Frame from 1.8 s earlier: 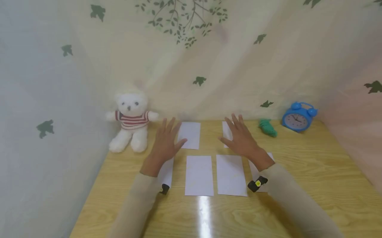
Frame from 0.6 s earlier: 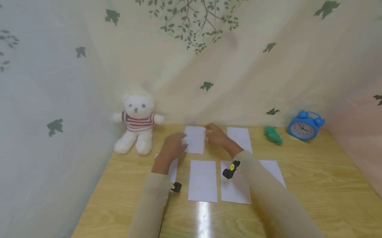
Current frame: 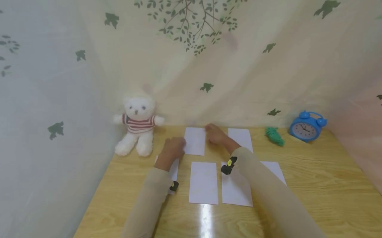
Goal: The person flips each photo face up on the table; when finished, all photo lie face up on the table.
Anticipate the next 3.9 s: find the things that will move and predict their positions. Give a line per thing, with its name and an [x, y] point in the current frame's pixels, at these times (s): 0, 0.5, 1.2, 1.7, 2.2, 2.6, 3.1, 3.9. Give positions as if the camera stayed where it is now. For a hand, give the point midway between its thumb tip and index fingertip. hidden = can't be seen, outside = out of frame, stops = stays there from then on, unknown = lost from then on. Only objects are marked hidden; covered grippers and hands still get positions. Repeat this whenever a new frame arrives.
left hand: [183, 152] [185, 149] [186, 144] [194, 141] [198, 144] [193, 145] [188, 139] [181, 147]
right hand: [208, 132] [203, 126] [206, 127] [206, 127] [206, 126] [205, 124] [202, 128] [197, 139]

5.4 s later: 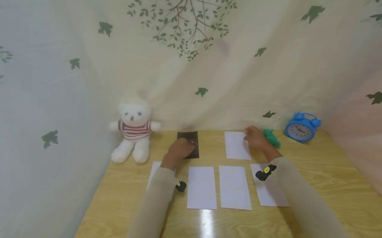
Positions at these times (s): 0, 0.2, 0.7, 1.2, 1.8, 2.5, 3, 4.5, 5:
family portrait photo: [238, 145] [238, 145] [237, 146] [235, 145] [235, 142] [235, 137] [235, 143] [228, 145] [228, 145]
ramen bowl photo: [155, 177] [155, 177] [155, 177] [155, 177] [155, 177] [155, 177] [155, 177] [155, 177] [163, 184]
left hand: [192, 149] [208, 150] [226, 155] [226, 155] [225, 153] [238, 150] [233, 144] [177, 164] [158, 184]
right hand: [246, 133] [247, 133] [246, 133] [243, 133] [243, 128] [243, 126] [239, 128] [219, 152] [191, 172]

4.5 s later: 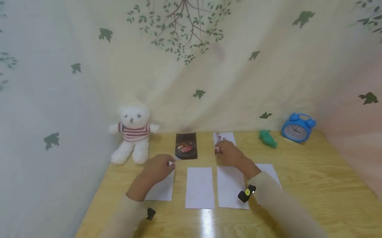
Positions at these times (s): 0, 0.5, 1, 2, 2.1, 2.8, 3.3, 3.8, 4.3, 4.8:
ramen bowl photo: [162, 185] [161, 181] [168, 183] [170, 182] [171, 181] [169, 180] [170, 178] [166, 177] [163, 184] [161, 182]
left hand: [176, 164] [157, 184] [165, 186] [163, 190] [166, 189] [170, 192] [171, 192] [163, 180] [153, 195] [168, 190]
right hand: [216, 152] [189, 172] [182, 172] [180, 169] [180, 168] [176, 165] [177, 165] [172, 167] [170, 182] [186, 171]

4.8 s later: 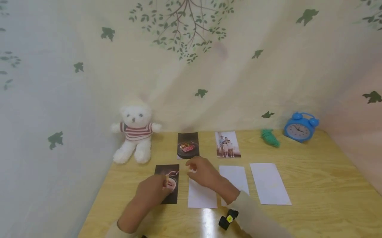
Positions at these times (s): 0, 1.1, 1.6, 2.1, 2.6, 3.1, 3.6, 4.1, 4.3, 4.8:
pink sky silhouettes photo: [202, 189] [201, 183] [198, 179] [199, 174] [198, 175] [195, 179] [195, 182] [194, 178] stops
left hand: [170, 190] [189, 196] [196, 190] [199, 188] [192, 183] [186, 188] [184, 192] [219, 193] [227, 195] [224, 191]
right hand: [188, 170] [210, 167] [209, 161] [207, 156] [203, 157] [201, 172] [204, 168] [242, 170] [245, 170] [239, 168]

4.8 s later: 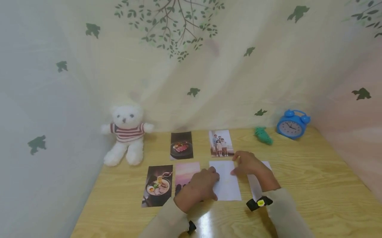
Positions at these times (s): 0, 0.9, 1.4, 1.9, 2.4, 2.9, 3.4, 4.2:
blue sunset photo: [226, 180] [223, 179] [221, 175] [223, 175] [220, 181] [218, 178] stops
left hand: [218, 191] [226, 183] [223, 186] [217, 183] [209, 187] [214, 186] [252, 191] [247, 188]
right hand: [233, 167] [226, 156] [226, 148] [223, 161] [220, 166] [245, 154] [273, 164] [262, 161]

